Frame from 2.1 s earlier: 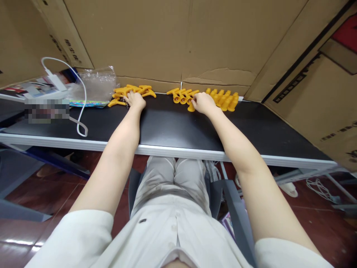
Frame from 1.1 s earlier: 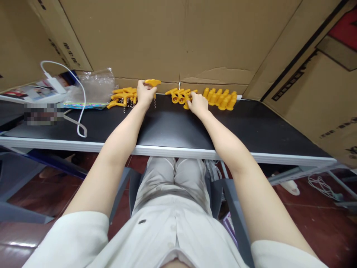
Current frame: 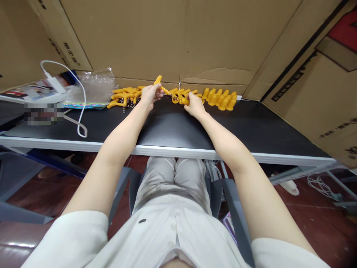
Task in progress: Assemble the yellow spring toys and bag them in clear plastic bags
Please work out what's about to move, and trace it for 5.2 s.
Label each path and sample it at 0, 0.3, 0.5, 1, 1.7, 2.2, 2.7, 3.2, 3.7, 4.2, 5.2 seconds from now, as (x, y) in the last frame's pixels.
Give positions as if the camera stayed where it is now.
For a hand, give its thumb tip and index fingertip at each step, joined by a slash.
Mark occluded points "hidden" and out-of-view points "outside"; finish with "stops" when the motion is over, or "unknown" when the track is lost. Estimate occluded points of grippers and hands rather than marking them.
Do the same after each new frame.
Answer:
yellow T-handle with metal spiral: (160, 84) (161, 86) (165, 93) (166, 98) (166, 97) (167, 96) (166, 98) (170, 96) stops
left hand: (165, 81)/(159, 88) (164, 86)/(163, 90) (167, 96)/(167, 94) (164, 102)/(166, 97) (163, 101)/(165, 96) (164, 100)/(166, 94) (165, 102)/(167, 100) (168, 101)/(170, 95) (167, 101)/(169, 95) (170, 102)/(169, 95) (171, 101)/(169, 94)
right hand: (188, 106)/(185, 100) (185, 105)/(181, 99) (184, 103)/(181, 99) (179, 102)/(179, 97) (179, 97)/(186, 101) (182, 87)/(186, 101) (179, 101)/(179, 94) (183, 101)/(181, 98) (184, 102)/(182, 94) (183, 99)/(181, 95) (185, 101)/(183, 98)

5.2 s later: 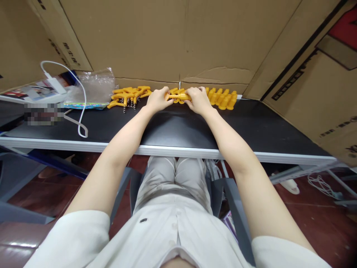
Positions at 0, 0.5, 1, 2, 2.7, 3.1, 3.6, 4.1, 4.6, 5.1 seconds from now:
yellow T-handle with metal spiral: (169, 96) (169, 96) (169, 95) (165, 79) (166, 90) stops
yellow flared plastic sleeve: (184, 97) (183, 97) (185, 96) (172, 86) (170, 93) (169, 97) stops
yellow flared plastic sleeve: hidden hidden hidden hidden hidden hidden (210, 102) (207, 106) (199, 108) (193, 106)
left hand: (171, 100)/(169, 94) (172, 101)/(169, 95) (170, 101)/(169, 92) (158, 103)/(157, 100) (162, 103)/(161, 102) (160, 104)/(160, 103) (160, 104)/(159, 103) (147, 99)/(143, 86) (133, 101)/(128, 90) (145, 86)/(139, 74)
right hand: (185, 100)/(183, 97) (185, 101)/(183, 97) (182, 100)/(182, 94) (171, 90)/(167, 84) (163, 102)/(164, 92) (192, 83)/(193, 77) (208, 93)/(208, 93) (206, 101)/(207, 96) (199, 103)/(199, 98) (192, 103)/(192, 100)

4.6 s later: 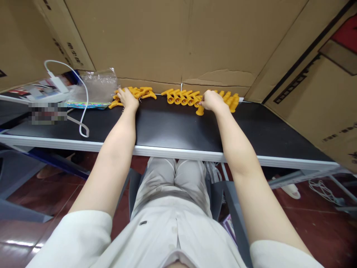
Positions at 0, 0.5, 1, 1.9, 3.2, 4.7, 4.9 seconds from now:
yellow T-handle with metal spiral: hidden (135, 81) (153, 84) (166, 93) (172, 102) (168, 99) (168, 98)
yellow flared plastic sleeve: (200, 109) (194, 108) (189, 105) (183, 100) (187, 96) (185, 100) (183, 99)
left hand: (135, 101)/(129, 91) (146, 87)/(141, 75) (157, 87)/(141, 74) (170, 91)/(166, 82) (174, 98)/(176, 105) (166, 105)/(166, 98) (165, 104)/(165, 96)
right hand: (200, 104)/(201, 100) (193, 104)/(193, 102) (185, 110)/(186, 106) (182, 104)/(182, 103) (191, 98)/(186, 94) (181, 105)/(180, 96) (182, 104)/(184, 95)

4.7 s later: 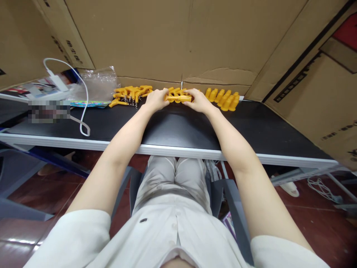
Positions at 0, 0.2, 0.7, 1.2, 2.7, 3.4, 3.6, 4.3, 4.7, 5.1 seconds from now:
right hand: (181, 103)/(181, 95) (182, 102)/(185, 94) (187, 80)/(187, 100) (184, 87)/(190, 98) (186, 83)/(185, 98) (184, 94)/(186, 95) (185, 96)/(186, 95) (186, 94)/(189, 94) (184, 89)/(188, 96) (183, 85)/(187, 96)

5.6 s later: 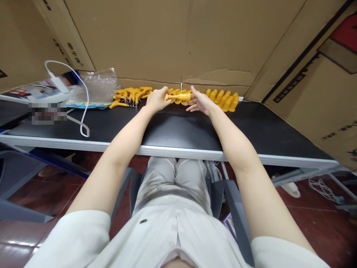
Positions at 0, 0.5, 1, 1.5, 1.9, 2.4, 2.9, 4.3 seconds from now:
yellow T-handle with metal spiral: (168, 97) (168, 96) (176, 79) (163, 90) stops
yellow flared plastic sleeve: (185, 97) (183, 95) (185, 79) (165, 98) stops
yellow flared plastic sleeve: hidden (222, 101) (222, 101) (222, 101) (222, 101) (219, 104) (217, 107) hidden
left hand: (170, 101)/(169, 94) (170, 101)/(169, 91) (154, 101)/(151, 95) (145, 105)/(141, 98) (146, 108)/(143, 99) (145, 106)/(137, 93) (145, 104)/(138, 92) (149, 87)/(144, 79)
right hand: (185, 82)/(185, 98) (184, 94)/(188, 94) (174, 82)/(180, 74) (166, 102)/(162, 96) (176, 98)/(176, 87) (213, 104)/(218, 93) (216, 102)/(216, 95) unknown

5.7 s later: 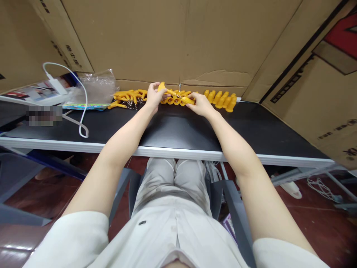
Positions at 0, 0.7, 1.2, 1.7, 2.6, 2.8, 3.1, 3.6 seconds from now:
yellow T-handle with metal spiral: (163, 88) (168, 98) stops
left hand: (169, 85)/(161, 83) (169, 104)/(172, 98) (166, 104)/(169, 98) (166, 102)/(169, 96) stops
right hand: (187, 105)/(186, 101) (185, 106)/(184, 101) (185, 106)/(187, 97) (183, 92)/(190, 100) (184, 96)/(191, 97) (184, 94)/(191, 99) (189, 84)/(188, 102) (185, 96)/(190, 94)

